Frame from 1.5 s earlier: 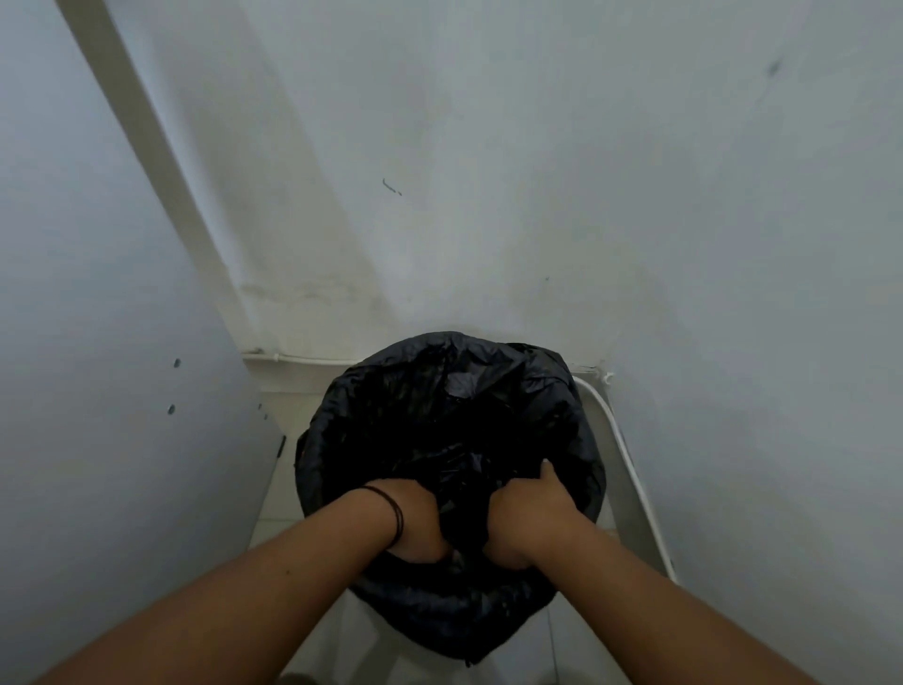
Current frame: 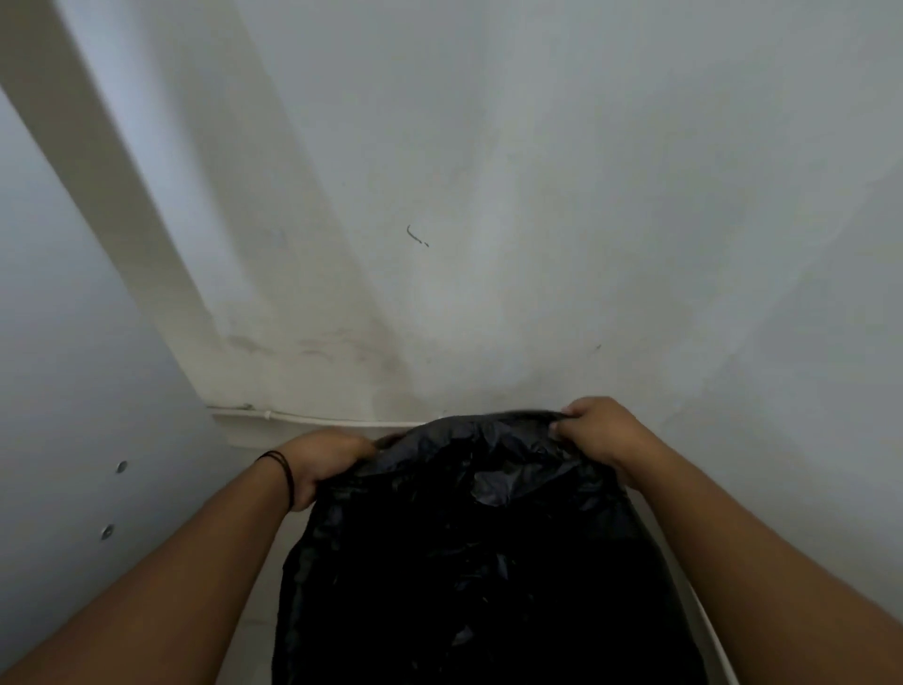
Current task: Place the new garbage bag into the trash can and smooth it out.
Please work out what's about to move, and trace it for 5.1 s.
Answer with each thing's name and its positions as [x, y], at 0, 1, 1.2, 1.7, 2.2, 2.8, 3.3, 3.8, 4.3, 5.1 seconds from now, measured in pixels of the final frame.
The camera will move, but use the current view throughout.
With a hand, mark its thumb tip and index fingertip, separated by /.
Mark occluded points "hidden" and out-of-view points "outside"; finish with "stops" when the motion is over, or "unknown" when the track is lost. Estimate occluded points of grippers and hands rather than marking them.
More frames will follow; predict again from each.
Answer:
black garbage bag: [480, 565] [480, 557] [480, 561] [479, 592] [499, 666] outside outside outside outside outside
left hand: [380, 460]/[385, 472] [401, 410]/[390, 438] [397, 425]/[381, 454] [332, 501]/[351, 514] [283, 656]/[328, 636] outside outside outside outside outside
right hand: [549, 426]/[553, 439] [542, 413]/[549, 431] [540, 426]/[552, 446] [619, 467]/[596, 486] [696, 648]/[648, 656] outside outside outside outside outside

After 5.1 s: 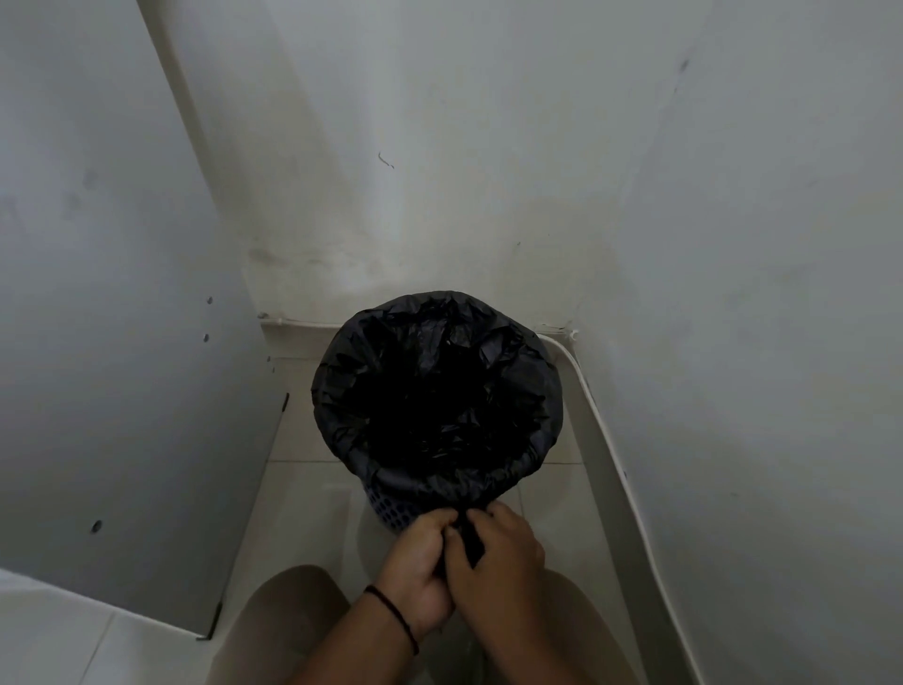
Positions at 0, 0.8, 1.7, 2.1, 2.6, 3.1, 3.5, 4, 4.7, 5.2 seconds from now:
black garbage bag: [437, 403] [441, 408] [444, 409] [448, 385] [448, 390] [442, 385] [443, 385] [441, 387] [433, 382] [434, 383]
perforated plastic trash can: [435, 431] [435, 431] [435, 431] [448, 410] [447, 405] [440, 401] [440, 403] [437, 404] [427, 401] [427, 403]
left hand: [471, 521]/[496, 520] [473, 520]/[479, 515] [459, 526]/[468, 541] [465, 479]/[471, 447] [494, 485]/[498, 470] [493, 477]/[496, 465] [493, 484]/[500, 463] [486, 494]/[496, 465] [485, 481]/[496, 456] [490, 477]/[492, 458]
right hand: [450, 521]/[452, 512] [465, 529]/[467, 519] [487, 517]/[471, 522] [493, 487]/[477, 472] [497, 496]/[489, 487] [509, 478]/[503, 480] [494, 489]/[498, 473] [498, 489]/[492, 485] [494, 483]/[482, 477] [495, 480]/[484, 490]

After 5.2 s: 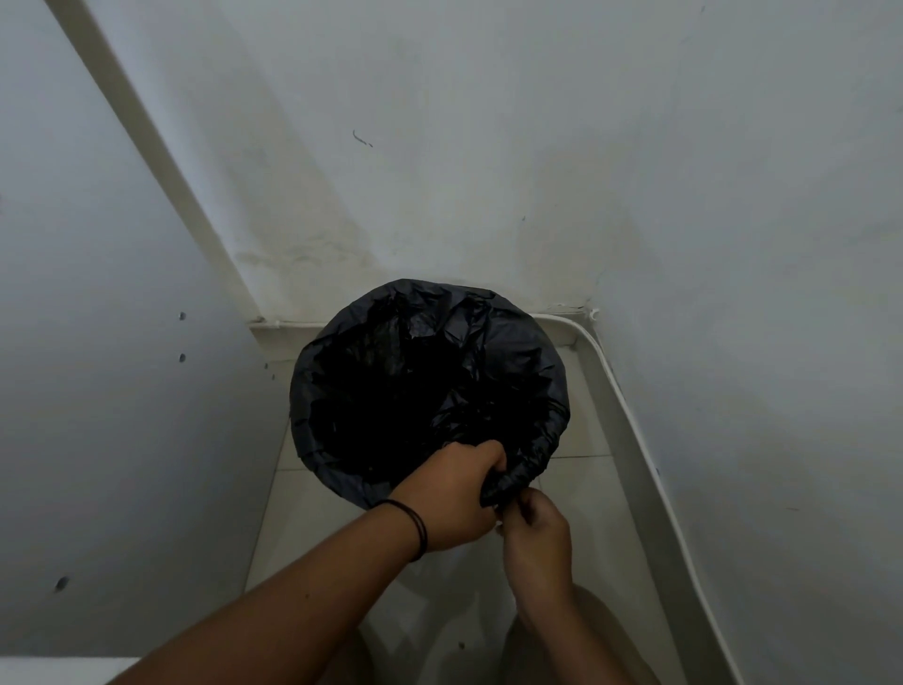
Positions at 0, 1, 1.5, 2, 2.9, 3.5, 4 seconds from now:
black garbage bag: [429, 390] [430, 390] [460, 423] [461, 435] [474, 443] [469, 447] [470, 451]
perforated plastic trash can: [429, 407] [433, 411] [465, 439] stops
left hand: [497, 496]/[498, 474] [439, 529]/[438, 472] [458, 535]/[393, 532] [450, 525]/[460, 504] [427, 444]/[434, 417] [428, 452]/[446, 424] [435, 457]/[440, 433]
right hand: [505, 494]/[493, 507] [518, 444]/[521, 458] [565, 455]/[571, 470] [460, 529]/[459, 506] [474, 453]/[474, 439] [479, 453]/[473, 432] [482, 474]/[474, 452]

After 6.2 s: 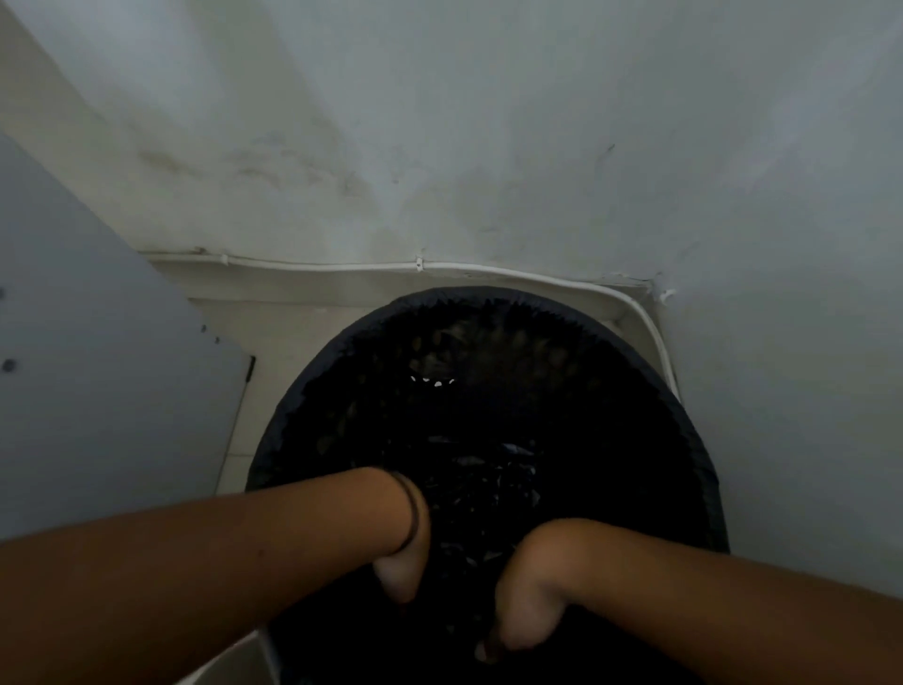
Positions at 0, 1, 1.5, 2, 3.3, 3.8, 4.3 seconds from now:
black garbage bag: hidden [468, 496] [465, 486] [462, 477] [493, 522] [487, 475] [486, 331]
perforated plastic trash can: [483, 491] [483, 491] [483, 491] [483, 491] [483, 491] [478, 456] [477, 356]

